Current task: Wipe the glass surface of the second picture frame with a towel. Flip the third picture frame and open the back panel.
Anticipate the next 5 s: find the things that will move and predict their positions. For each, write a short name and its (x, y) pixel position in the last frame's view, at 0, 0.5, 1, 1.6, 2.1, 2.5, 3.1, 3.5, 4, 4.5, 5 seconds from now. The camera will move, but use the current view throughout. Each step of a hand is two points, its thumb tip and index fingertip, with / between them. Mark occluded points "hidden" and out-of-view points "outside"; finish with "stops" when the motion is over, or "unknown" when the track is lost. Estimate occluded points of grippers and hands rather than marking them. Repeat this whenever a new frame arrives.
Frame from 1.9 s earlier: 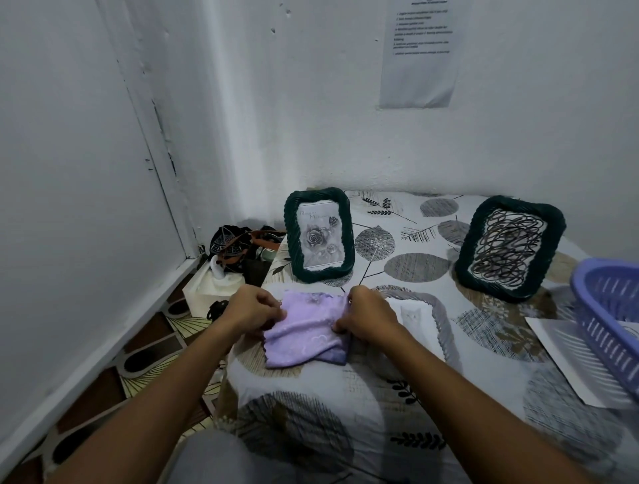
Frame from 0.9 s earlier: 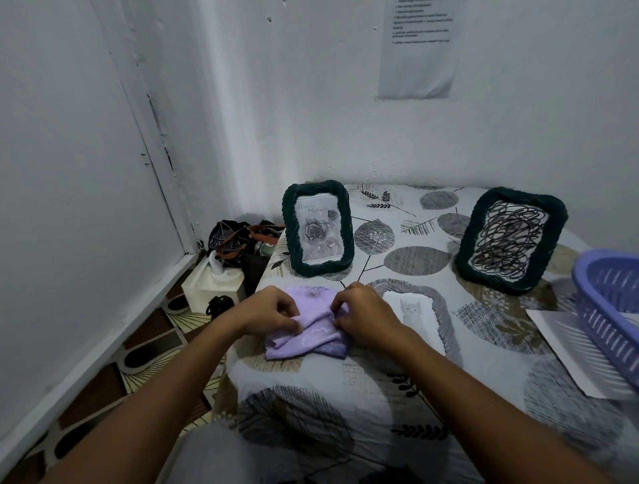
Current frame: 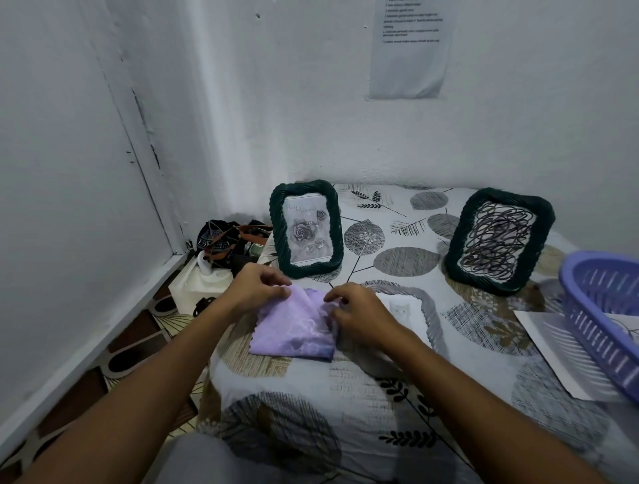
purple towel: (295, 324) (296, 324) (298, 323) (282, 311) stops
gray frame with cat picture: (403, 317) (403, 317) (403, 317) (431, 341) (450, 318) (437, 272) (414, 214) (411, 218) (409, 218) (421, 217) (414, 221)
left hand: (289, 290)/(291, 285) (286, 290)/(290, 286) (280, 297)/(281, 283) (378, 309)/(367, 292) (365, 290)/(353, 274) (368, 250)/(386, 256) (368, 200)/(383, 205) (366, 204)/(380, 208) (369, 202)/(379, 213) (394, 205)/(388, 192) (485, 204)/(472, 206)
right hand: (330, 306)/(322, 299) (317, 300)/(307, 302) (322, 298)/(328, 296) (431, 316)/(437, 321) (440, 304)/(437, 292) (436, 270)/(432, 256) (425, 223)/(429, 210) (421, 227)/(426, 214) (424, 228)/(428, 217) (439, 214)/(450, 202) (512, 222)/(547, 225)

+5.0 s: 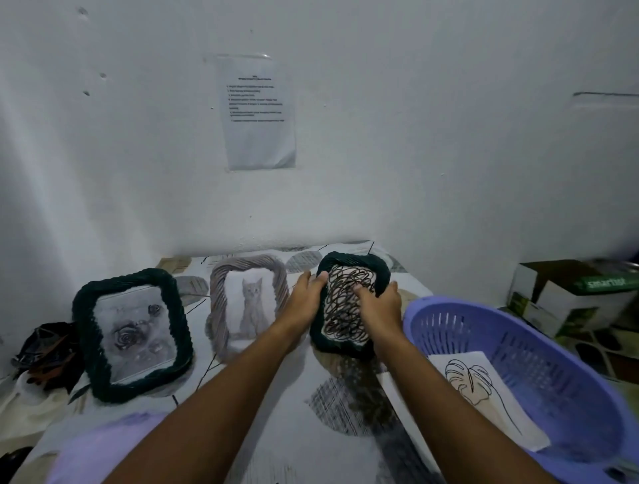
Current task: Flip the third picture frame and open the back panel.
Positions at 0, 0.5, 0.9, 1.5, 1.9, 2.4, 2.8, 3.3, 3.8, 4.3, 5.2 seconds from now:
green frame with scribbled glass: (348, 303) (331, 298) (255, 381) (245, 397) (233, 421) (262, 434) (264, 452) (269, 450) (268, 447) (265, 447) (258, 454)
brown cardboard back panel: hidden hidden hidden hidden (227, 407) (259, 438) (261, 454) (266, 448) (264, 443) (262, 445) (253, 460)
left hand: (326, 271)/(320, 271) (293, 279)/(303, 276) (185, 403)/(190, 359) (244, 389)/(231, 386) (197, 399)/(198, 395) (196, 414)/(201, 414) (189, 440)/(197, 449) (230, 393)/(218, 405) (222, 392)/(220, 390) (229, 411)/(216, 401) outside/(188, 466)
right hand: (354, 284)/(387, 280) (355, 294)/(352, 287) (306, 408)/(298, 356) (249, 449)/(244, 411) (196, 464)/(203, 418) (310, 409)/(298, 395) (319, 420)/(305, 406) (278, 380)/(286, 388) (289, 378)/(290, 380) (286, 400)/(296, 400) outside

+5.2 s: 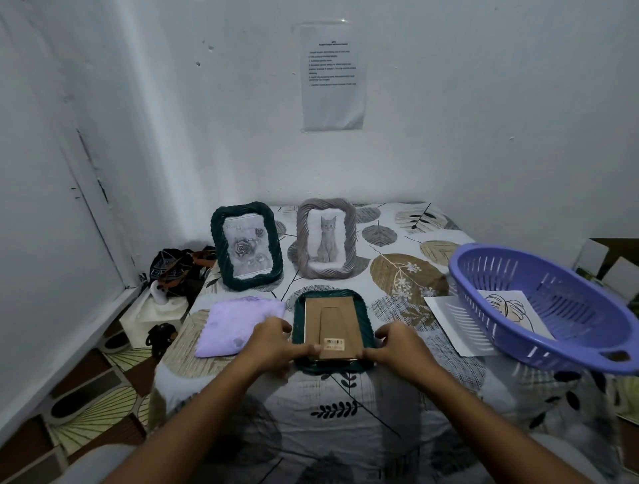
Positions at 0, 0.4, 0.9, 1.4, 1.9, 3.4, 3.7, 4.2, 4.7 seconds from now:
brown cardboard back panel: (332, 327) (332, 327) (332, 328) (333, 328) (333, 328) (320, 325) (320, 322) stops
left hand: (320, 344)/(289, 327) (307, 357)/(290, 336) (301, 356)/(291, 338) (300, 355)/(291, 338) (294, 334)/(292, 336) (290, 293)/(290, 305) (288, 291)/(294, 296) (302, 293)/(308, 305) (318, 317)/(305, 303)
right hand: (353, 354)/(375, 350) (358, 354)/(373, 355) (365, 355)/(373, 350) (367, 356)/(371, 353) (363, 341)/(376, 345) (332, 323)/(332, 319) (336, 321)/(331, 316) (338, 320)/(332, 314) (331, 319)/(334, 315)

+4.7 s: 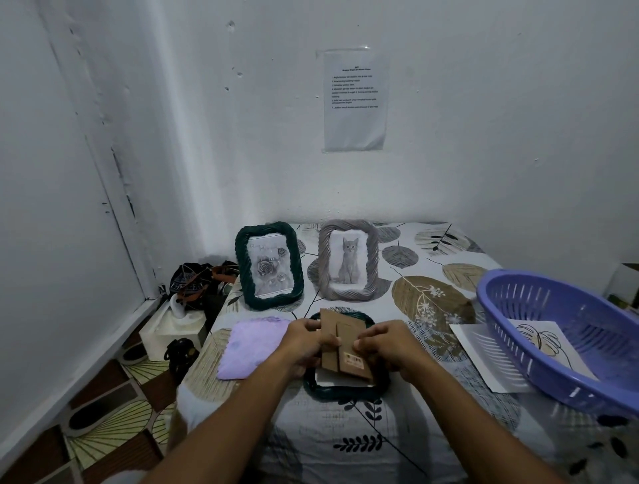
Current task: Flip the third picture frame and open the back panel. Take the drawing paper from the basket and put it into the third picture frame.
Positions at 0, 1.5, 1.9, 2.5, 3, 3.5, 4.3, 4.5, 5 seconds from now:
green frame with scribbled glass: (345, 358) (345, 349) (346, 349) (344, 355) (343, 355) (344, 355) (352, 347) stops
brown cardboard back panel: (344, 344) (418, 352) (414, 355) (425, 348) stops
white paper sheet: (332, 378) (332, 378) (332, 378) (332, 378) (344, 346) (353, 345) (446, 327) (462, 342) (491, 349)
purple plastic basket: (569, 338) (569, 338) (569, 338) (569, 338) (569, 338) (569, 338) (588, 340) (594, 339) (594, 338)
left hand: (341, 343)/(328, 327) (392, 394)/(389, 338) (394, 386)/(389, 332) (342, 373)/(328, 326) (340, 377)/(326, 326) (336, 361)/(326, 323) (419, 328)/(418, 314) (438, 339)/(438, 325) (471, 346)/(471, 326)
right hand: (355, 345)/(357, 341) (439, 354)/(432, 338) (438, 348)/(433, 346) (380, 340)/(373, 344) (357, 346)/(366, 334) (367, 339)/(371, 340) (491, 331)/(498, 329) (501, 327)/(506, 329) (497, 323)/(500, 324)

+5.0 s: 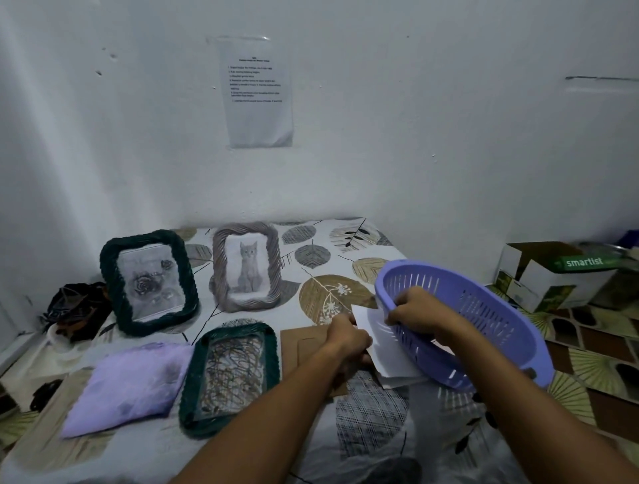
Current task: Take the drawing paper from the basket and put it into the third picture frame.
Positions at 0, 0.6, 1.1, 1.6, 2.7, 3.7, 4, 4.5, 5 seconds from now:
leaf drawing paper: (443, 346) (443, 346) (434, 336) (432, 318) (332, 286) (215, 372) (212, 375) stops
purple plastic basket: (463, 323) (457, 327) (452, 327) (448, 327) (456, 321) stops
left hand: (366, 344)/(367, 323) (363, 300)/(354, 290) (400, 312)/(370, 291) (397, 308)/(374, 286) (315, 274)/(322, 276) (207, 394)/(214, 359) (205, 398)/(212, 345) (211, 407)/(218, 351) (210, 407)/(219, 352)
right hand: (386, 318)/(390, 319) (425, 299)/(427, 308) (452, 350)/(461, 330) (445, 317)/(450, 318) (361, 285)/(349, 278) (255, 357)/(253, 340) (257, 370)/(248, 341) (249, 396)/(248, 349) (251, 397)/(248, 350)

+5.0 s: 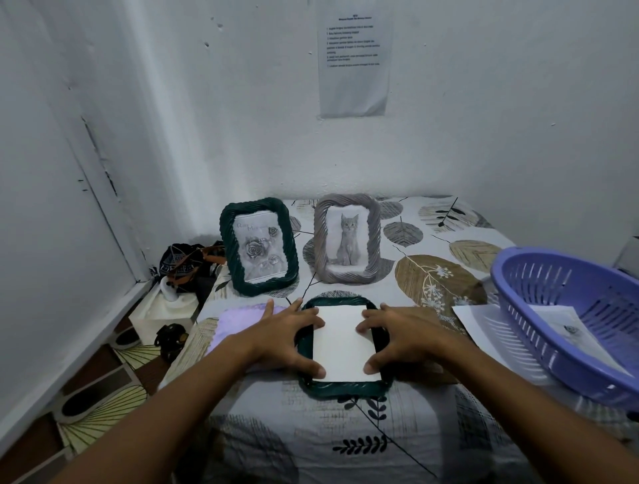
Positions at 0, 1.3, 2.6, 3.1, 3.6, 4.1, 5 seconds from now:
brown cardboard back panel: (419, 341) (430, 342) (351, 333) (343, 334) (344, 334) (344, 333) (344, 343)
leaf drawing paper: (344, 343) (343, 361) (343, 361) (343, 361) (343, 361) (343, 361) hidden
left hand: (324, 371)/(325, 320) (461, 386)/(431, 297) (315, 392)/(322, 340) (315, 388)/(323, 340) (318, 361)/(315, 334) (318, 354)/(320, 328) (321, 373)/(321, 345)
right hand: (363, 368)/(354, 322) (450, 335)/(443, 319) (365, 340)/(354, 326) (356, 341)/(343, 328) (357, 341)/(345, 329) (358, 339)/(346, 329) (362, 358)/(360, 331)

